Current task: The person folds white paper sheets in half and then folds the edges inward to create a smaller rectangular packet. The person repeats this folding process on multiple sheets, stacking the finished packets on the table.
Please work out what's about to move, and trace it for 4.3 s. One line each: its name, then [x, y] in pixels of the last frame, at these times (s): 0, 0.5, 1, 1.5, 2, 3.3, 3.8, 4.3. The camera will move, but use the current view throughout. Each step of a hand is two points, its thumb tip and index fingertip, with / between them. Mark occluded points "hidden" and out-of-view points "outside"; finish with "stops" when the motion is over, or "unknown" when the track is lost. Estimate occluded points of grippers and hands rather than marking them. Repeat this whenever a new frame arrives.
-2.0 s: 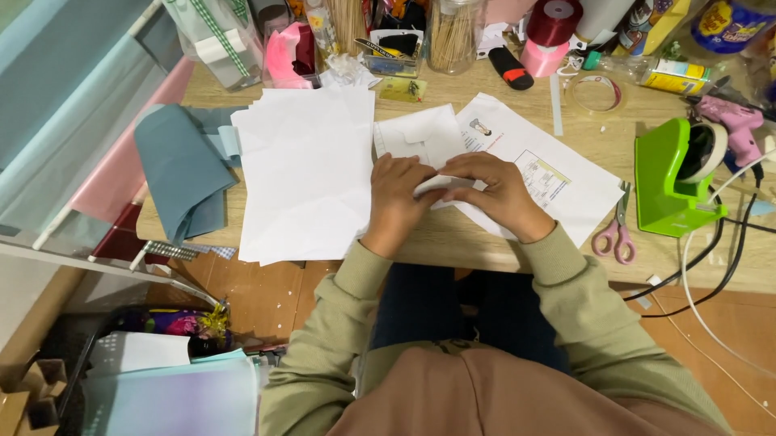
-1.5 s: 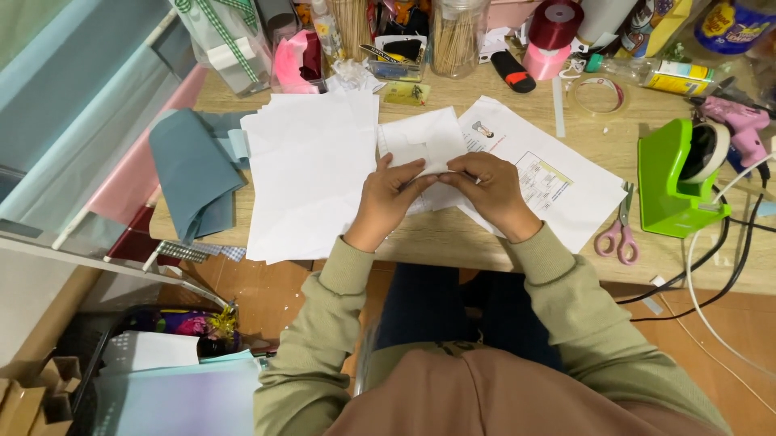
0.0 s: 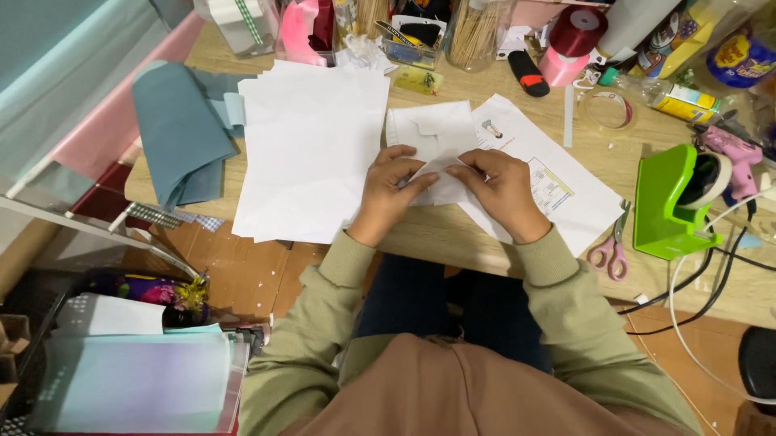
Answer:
left hand: [436, 176]/[429, 170] [423, 186]/[431, 189] [432, 169]/[428, 172] [428, 154]/[426, 168] [430, 153]/[428, 161] [430, 159]/[426, 116] [428, 152]/[427, 125] [426, 147]/[430, 131]
right hand: [451, 164]/[456, 168] [455, 188]/[449, 187] [450, 164]/[452, 169] [454, 152]/[452, 149] [433, 139]/[435, 128] [431, 135]/[435, 132] [441, 149]/[435, 137] [441, 147]/[437, 127]

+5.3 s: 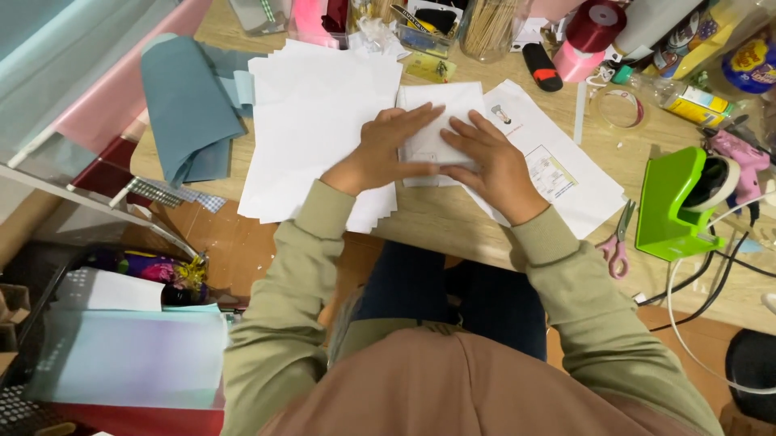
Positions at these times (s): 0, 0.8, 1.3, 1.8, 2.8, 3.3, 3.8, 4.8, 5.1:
left hand: [443, 167]/[439, 113] [444, 183]/[442, 134] [438, 175]/[431, 122] [443, 165]/[428, 123] [433, 137]/[429, 146] [434, 134]/[429, 137] [437, 131]/[426, 135] [433, 134]/[430, 113] [433, 128]/[431, 109]
right hand: [438, 172]/[442, 133] [447, 177]/[446, 135] [436, 186]/[449, 130] [431, 163]/[468, 116] [455, 134]/[461, 132] [443, 124]/[452, 105] [444, 116]/[445, 114] [445, 115]/[450, 96] [506, 94]/[513, 87]

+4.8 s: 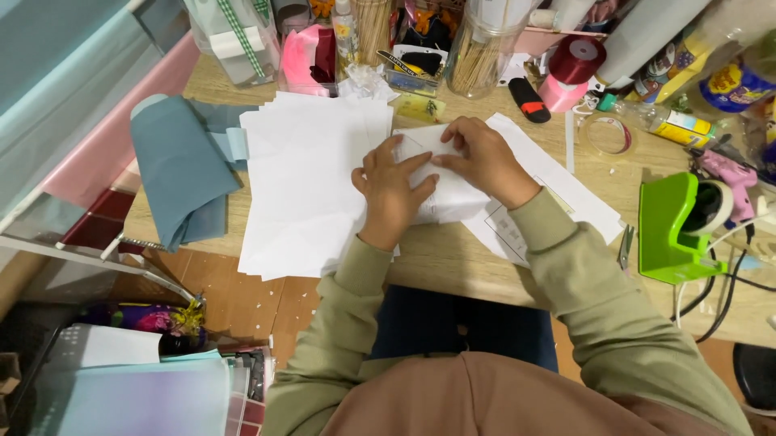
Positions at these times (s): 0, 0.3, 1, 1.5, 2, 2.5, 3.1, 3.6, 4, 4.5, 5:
piece of clear tape: hidden hidden hidden hidden hidden [703, 262] [709, 265] [694, 299] [519, 199] [437, 155] [440, 159]
right hand: [442, 160]/[445, 142] [501, 141]/[508, 133] [713, 242]/[707, 250] [711, 243]/[707, 255] [729, 241]/[723, 250] [699, 266]/[700, 272] [710, 268]/[714, 280] [697, 304]/[699, 308] [516, 205]/[515, 202] [437, 153]/[437, 153] [442, 155]/[438, 155]

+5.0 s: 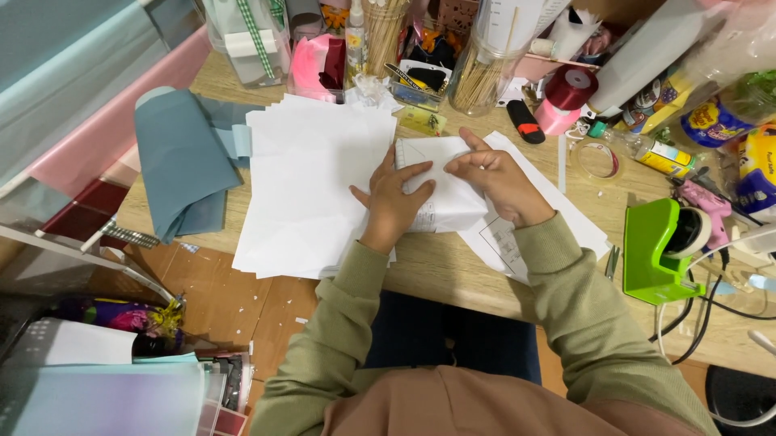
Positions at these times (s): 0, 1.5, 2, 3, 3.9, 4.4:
white folded paper packet: [440, 182] [438, 182] [437, 182] [438, 183] [515, 214] [525, 240]
left hand: [431, 184]/[429, 165] [431, 185]/[429, 164] [431, 186]/[423, 162] [432, 185]/[423, 163] [479, 256]/[469, 213] [518, 283]/[473, 222]
right hand: [448, 166]/[443, 165] [441, 173]/[448, 145] [438, 168]/[445, 142] [439, 167]/[453, 131] [527, 251]/[552, 216] [521, 285]/[579, 230]

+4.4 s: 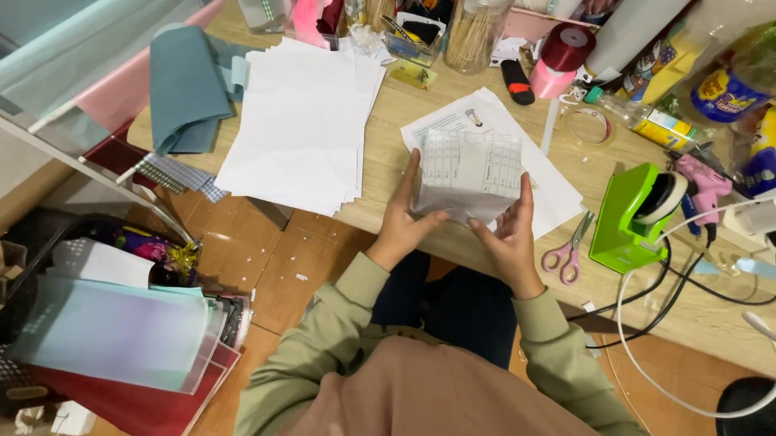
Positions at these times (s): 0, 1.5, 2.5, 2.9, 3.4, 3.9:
white folded paper packet: [469, 176] [458, 145] [477, 148] [464, 166] [457, 157] [451, 157]
left hand: [454, 216]/[418, 152] [447, 165]/[417, 109] [441, 123]/[425, 98] [434, 144]/[421, 120] [439, 170]/[424, 126] [434, 167]/[418, 131]
right hand: [465, 224]/[527, 173] [514, 114]/[504, 102] [517, 157]/[499, 170] [516, 171]/[515, 154] [441, 177]/[447, 149] [466, 161]/[454, 142]

